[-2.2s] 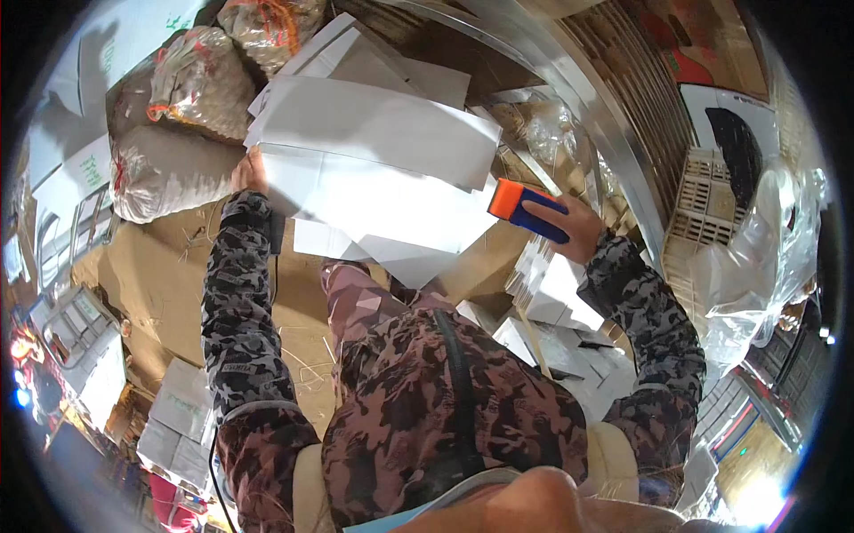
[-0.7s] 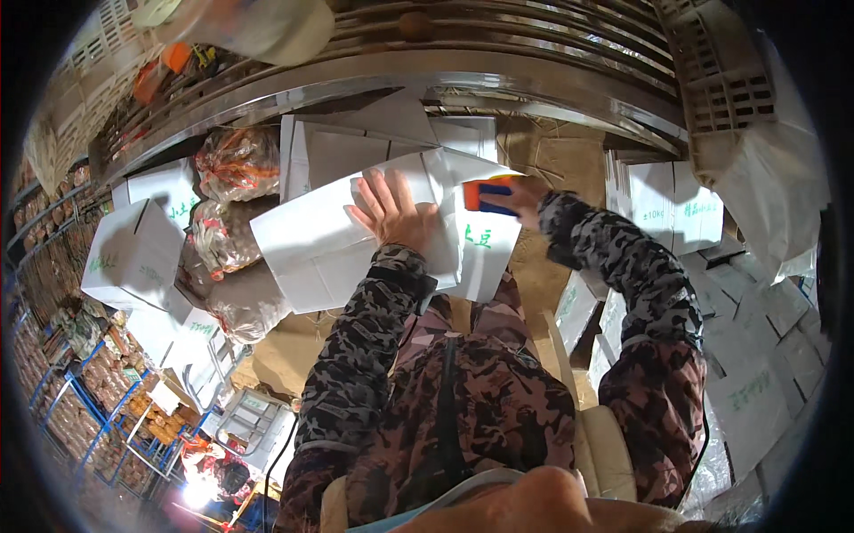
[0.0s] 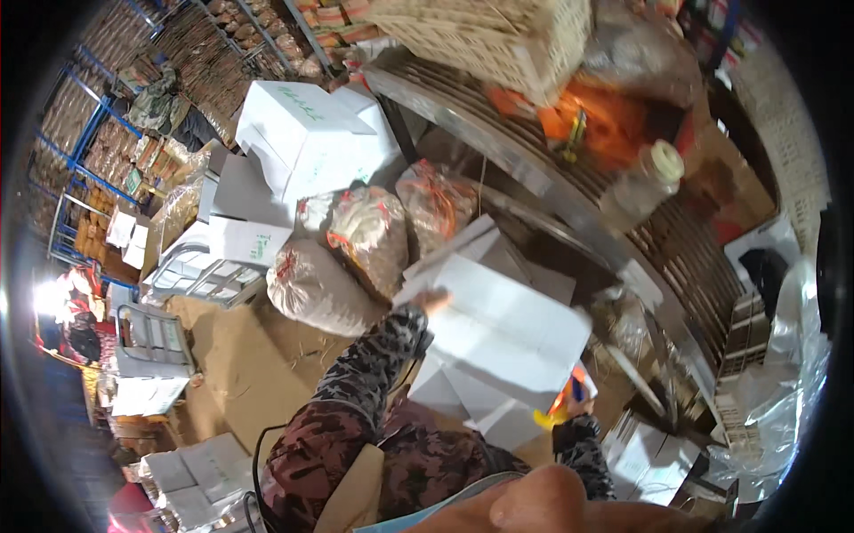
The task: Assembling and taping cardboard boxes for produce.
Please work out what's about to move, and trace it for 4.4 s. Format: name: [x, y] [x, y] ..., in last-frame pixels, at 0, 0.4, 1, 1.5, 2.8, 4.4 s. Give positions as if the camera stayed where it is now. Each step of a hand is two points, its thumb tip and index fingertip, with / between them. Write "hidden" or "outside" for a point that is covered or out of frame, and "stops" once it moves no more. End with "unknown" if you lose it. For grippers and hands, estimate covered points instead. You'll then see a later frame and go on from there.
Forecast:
orange and blue tape dispenser: [568, 397] [461, 296] [511, 399] [687, 295] [687, 307] [687, 307]
white cardboard box: [504, 336] [341, 152] hidden hidden hidden hidden
white cardboard box: hidden hidden [479, 328] [503, 338] [484, 372] [487, 319]
left hand: [428, 299]/[410, 276] [240, 147]/[237, 122] [393, 337]/[393, 312] [419, 325]/[409, 302] [390, 354]/[389, 341] [463, 335]/[459, 321]
right hand: [548, 387]/[560, 371] [456, 308]/[479, 276] [507, 405]/[538, 395] [674, 318]/[692, 293] [575, 391]/[582, 396] [471, 354]/[471, 368]

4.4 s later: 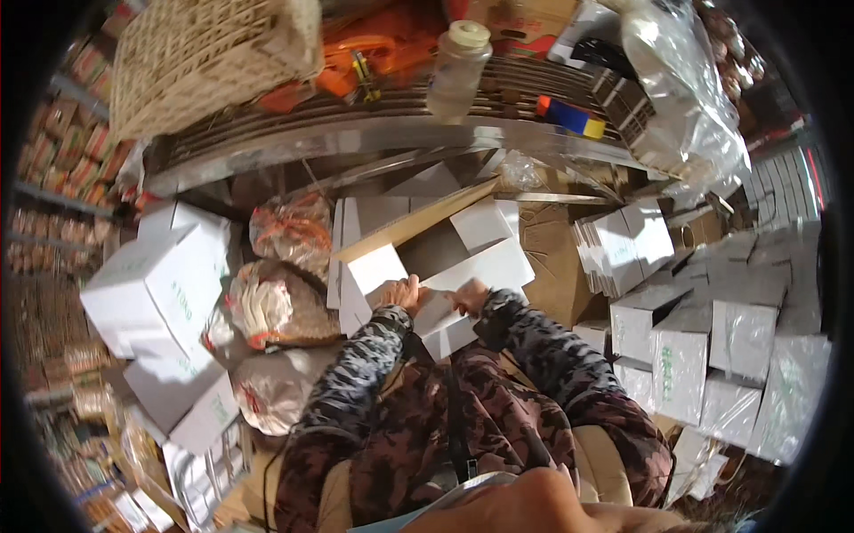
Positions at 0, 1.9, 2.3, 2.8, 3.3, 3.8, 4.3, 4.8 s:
orange and blue tape dispenser: [570, 116] [457, 260] [443, 279] [457, 279] [461, 278] [445, 284] [430, 293] [418, 293]
white cardboard box: [434, 266] [429, 288] [408, 296] [392, 315] [392, 315] [392, 315] [392, 315] [419, 299]
left hand: [424, 293]/[411, 286] [435, 310]/[408, 283] [436, 287]/[411, 274] [444, 310]/[414, 281] [446, 303]/[431, 288] [409, 298]/[410, 291] [335, 310]/[336, 306] [367, 302]/[359, 300]
right hand: [445, 300]/[455, 308] [479, 231]/[473, 230] [456, 263]/[456, 263] [472, 295]/[455, 262] [474, 297]/[456, 265] [461, 302]/[445, 269] [453, 301]/[426, 275] [442, 297]/[422, 275]

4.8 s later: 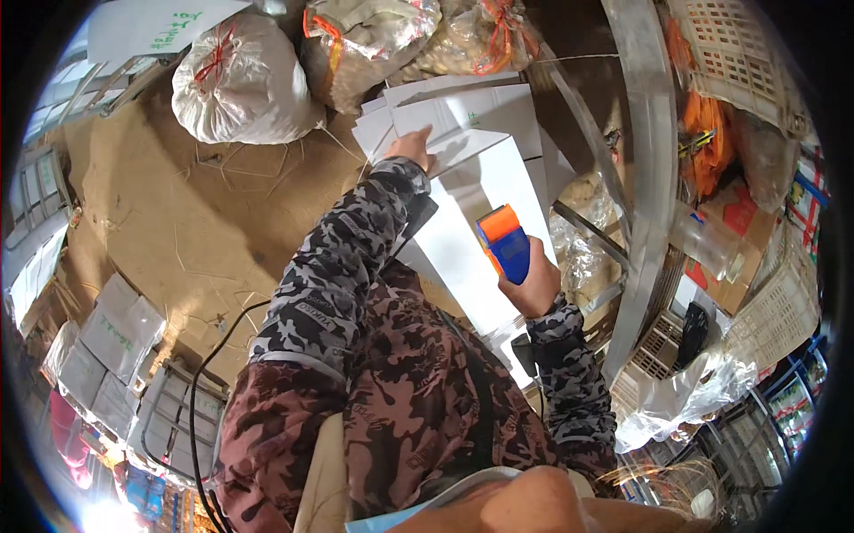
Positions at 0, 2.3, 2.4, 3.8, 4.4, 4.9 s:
orange and blue tape dispenser: [504, 243] hidden hidden [537, 312] [507, 336] [674, 315]
white cardboard box: hidden hidden hidden [465, 188] [454, 168] [467, 195]
left hand: [428, 150]/[423, 136] [433, 154]/[427, 131] [436, 153]/[425, 132] [388, 133]/[375, 100] [376, 121]/[356, 95] [389, 154]/[372, 122]
right hand: [509, 272]/[524, 239] [471, 290]/[474, 276] [467, 288]/[470, 275] [496, 332]/[503, 298] [479, 343]/[489, 338] [652, 308]/[673, 310]

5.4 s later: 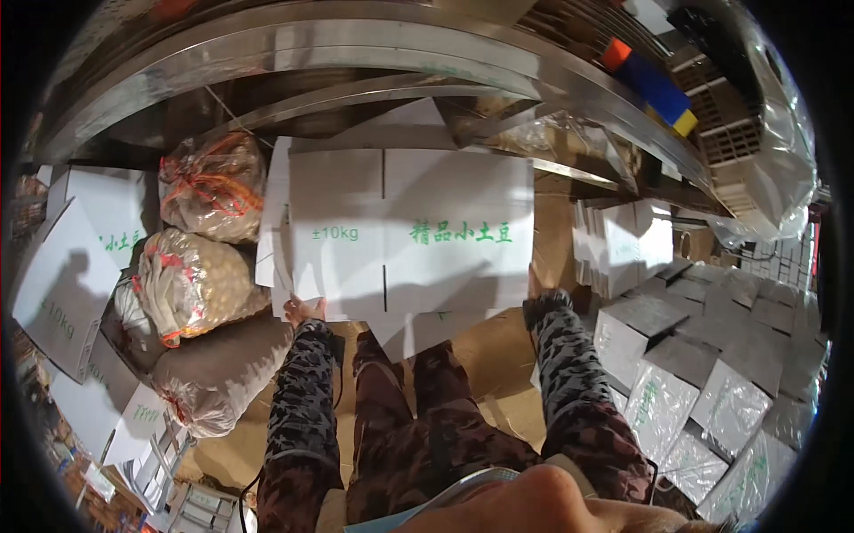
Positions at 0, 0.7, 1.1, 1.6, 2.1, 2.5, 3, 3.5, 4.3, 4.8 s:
orange and blue tape dispenser: [649, 85] [649, 85] [649, 85] [649, 85] [649, 85] [649, 85] [613, 107] [502, 249] [324, 400] [316, 440]
white cardboard box: [411, 233] [400, 326] [369, 330] [338, 308] [324, 302] [366, 285] [359, 302] [350, 303] [325, 329] [325, 329]
left hand: [282, 332]/[248, 329] [291, 411]/[270, 392] [262, 378]/[242, 355] [240, 330]/[191, 297] [305, 410]/[295, 387] [358, 264]/[342, 209] [365, 328]/[324, 292] [368, 325]/[326, 293] [361, 347]/[316, 316] [324, 363]/[325, 352]
right hand: [466, 290]/[482, 275] [514, 293]/[516, 282] [495, 303]/[491, 295] [440, 301]/[441, 271] [364, 293]/[369, 281] [360, 306]/[368, 325] [517, 104]/[530, 90] [487, 199]/[485, 199] [405, 343]/[374, 295] [391, 349]/[353, 308]

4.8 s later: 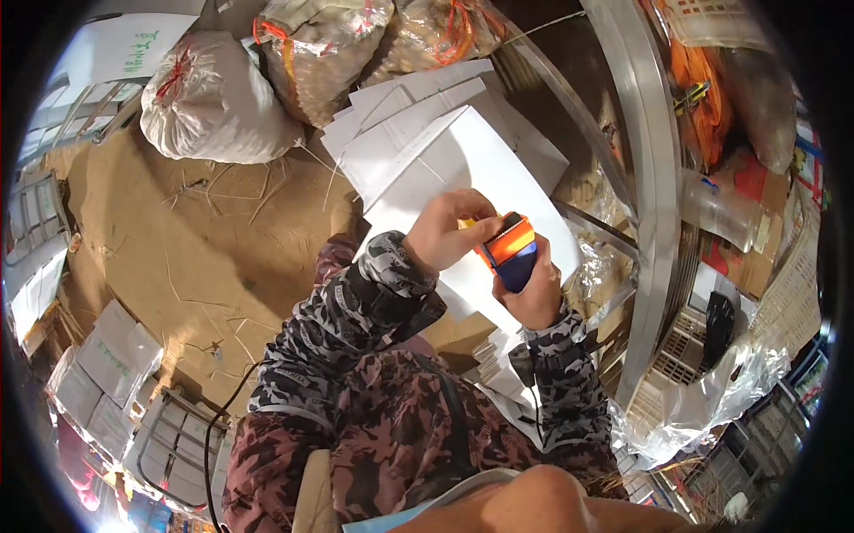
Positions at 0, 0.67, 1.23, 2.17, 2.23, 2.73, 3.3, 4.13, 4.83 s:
orange and blue tape dispenser: [507, 249] [499, 242] [515, 248] [573, 322] [585, 341] [562, 318] [567, 327] [430, 289] [673, 346]
white cardboard box: [467, 213] [467, 213] [471, 230] [440, 212] [470, 229] [437, 218] [486, 231] [296, 253] [221, 246]
white cardboard box: [529, 231] [529, 231] [529, 231] [529, 231] [529, 231] [529, 231] [529, 231] [529, 231] [507, 229]
left hand: [496, 227]/[493, 223] [435, 169]/[435, 174] [393, 128]/[389, 134] [378, 126]/[363, 117] [419, 137]/[401, 128] [388, 122]/[367, 108] [386, 137]/[381, 122] [205, 231]/[217, 225] [373, 175]/[355, 136]
right hand: [498, 279]/[524, 232] [516, 286]/[526, 223] [536, 292]/[539, 235] [568, 347]/[569, 313] [582, 365]/[585, 334] [556, 341]/[558, 313] [548, 321]/[544, 296] [423, 314]/[425, 277] [652, 354]/[675, 350]

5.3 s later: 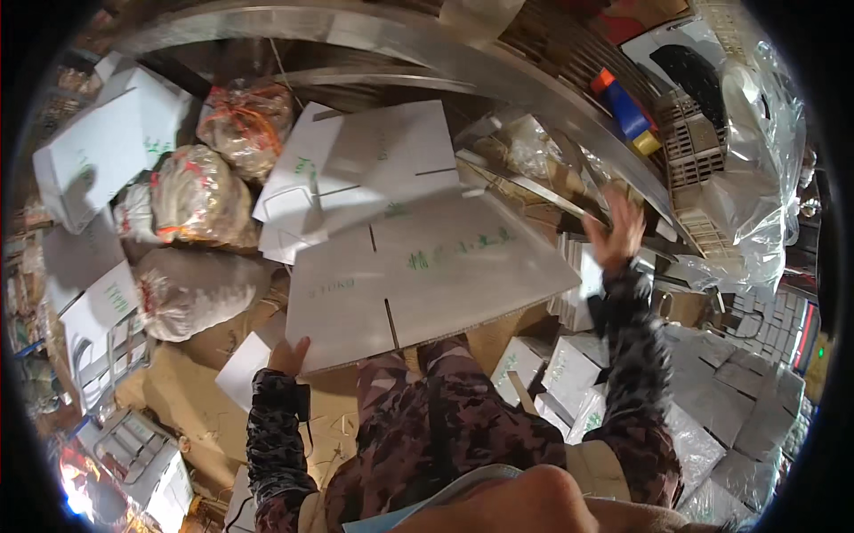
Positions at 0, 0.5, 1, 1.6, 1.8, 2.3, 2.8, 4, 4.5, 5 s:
orange and blue tape dispenser: [624, 111] [624, 111] [624, 111] [624, 111] [624, 111] [624, 111] [624, 111] [543, 169] [380, 256] [374, 262]
white cardboard box: [420, 273] [426, 276] [435, 291] [395, 212] [367, 221] [380, 235] [371, 233] [383, 257] [365, 254] [354, 268]
left hand: [307, 340]/[292, 335] [281, 334]/[276, 326] [289, 346]/[289, 310] [374, 230]/[333, 193] [376, 260]/[349, 223] [389, 268]/[366, 232] [401, 247]/[363, 208] [399, 272]/[372, 234] [358, 278]/[333, 240] [387, 274]/[355, 246]
right hand: [590, 213]/[606, 184] [503, 236]/[535, 228] [509, 289]/[532, 268] [456, 214]/[461, 191] [425, 221]/[430, 209] [402, 243]/[413, 241] [409, 256]/[413, 261] [563, 162]/[558, 158] [424, 221]/[411, 234] [401, 286]/[382, 214]

